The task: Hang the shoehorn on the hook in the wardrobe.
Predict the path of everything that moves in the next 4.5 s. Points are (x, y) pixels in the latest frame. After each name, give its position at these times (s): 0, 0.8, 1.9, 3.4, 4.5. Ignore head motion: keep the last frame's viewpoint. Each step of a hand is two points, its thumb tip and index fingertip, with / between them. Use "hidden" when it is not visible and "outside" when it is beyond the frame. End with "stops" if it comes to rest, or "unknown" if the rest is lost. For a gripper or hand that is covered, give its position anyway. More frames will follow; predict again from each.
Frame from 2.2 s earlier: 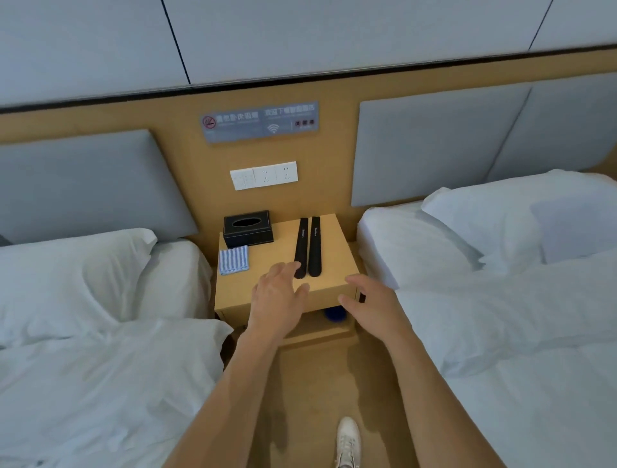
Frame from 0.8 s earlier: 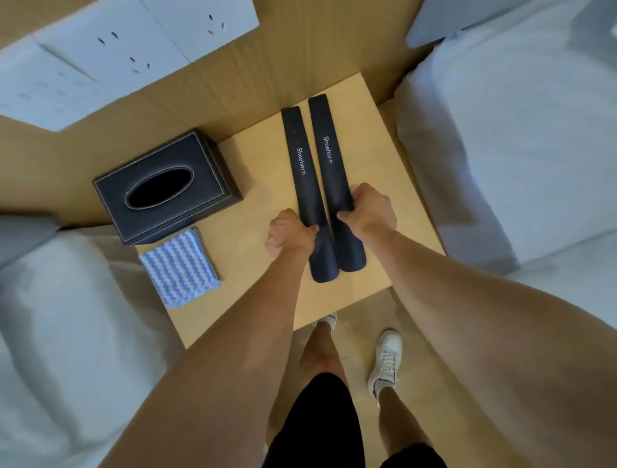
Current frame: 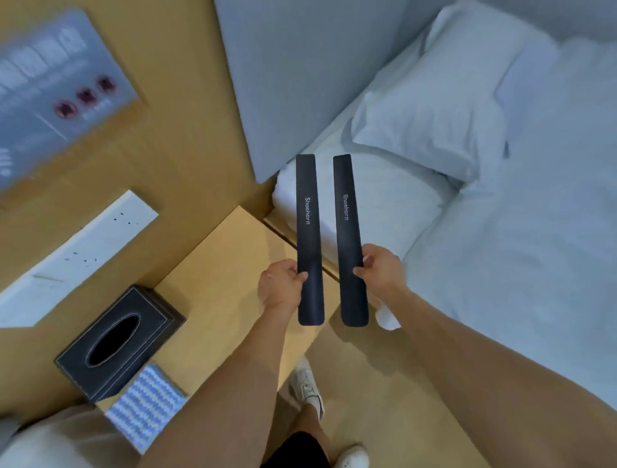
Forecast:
black shoehorn: (308, 239) outside hidden hidden hidden
black shoehorn: (348, 240) outside hidden hidden hidden
left hand: (306, 272)/(301, 280) outside unknown
right hand: (353, 267)/(356, 259) outside unknown

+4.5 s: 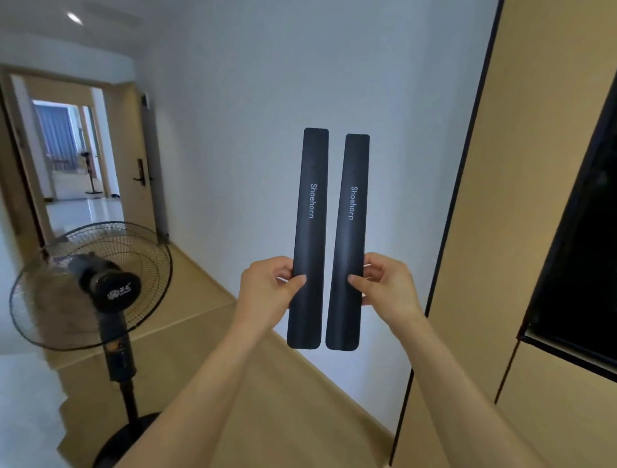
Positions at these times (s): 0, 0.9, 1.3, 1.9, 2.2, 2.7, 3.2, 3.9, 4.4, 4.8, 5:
black shoehorn: (310, 238) (262, 185) (255, 174) (232, 163) (218, 163) (187, 157) (160, 160) (121, 156) (85, 151) (51, 150) (32, 148)
black shoehorn: (350, 242) (277, 189) (266, 178) (243, 165) (227, 165) (192, 159) (166, 162) (127, 159) (88, 154) (54, 153) (36, 151)
left hand: (300, 277)/(306, 276) (259, 203)/(261, 201) (252, 189)/(253, 187) (231, 175)/(231, 174) (216, 174)/(216, 173) (186, 167)/(186, 166) (159, 170)/(159, 169) (120, 165)/(120, 164) (87, 160)/(86, 159) (53, 160)/(53, 159) (34, 157)/(35, 156)
right hand: (352, 279)/(349, 266) (280, 204)/(277, 199) (268, 189)/(266, 185) (245, 176)/(243, 172) (229, 174)/(228, 171) (195, 167)/(193, 165) (169, 169)/(167, 167) (130, 167)/(129, 165) (93, 162)/(92, 160) (60, 160)/(58, 159) (43, 158)/(40, 157)

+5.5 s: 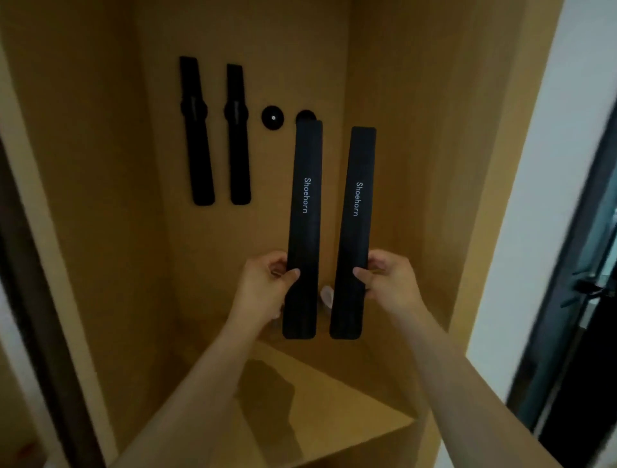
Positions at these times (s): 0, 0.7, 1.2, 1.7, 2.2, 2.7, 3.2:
black shoehorn: (305, 230) (289, 181) (275, 148) (273, 139) stops
black shoehorn: (355, 233) (322, 188) (322, 181) (320, 169) (317, 161) (313, 148) (308, 141)
left hand: (297, 270)/(300, 268) (285, 209)/(289, 208) (274, 172)/(272, 173) (266, 166)/(266, 169) (310, 174)/(307, 175) (306, 164)/(304, 171) (300, 155)/(297, 164)
right hand: (355, 271)/(349, 262) (321, 215)/(321, 207) (322, 205)/(322, 197) (321, 194)/(321, 186) (318, 185)/(317, 176) (329, 179)/(328, 170) (333, 181)/(333, 173)

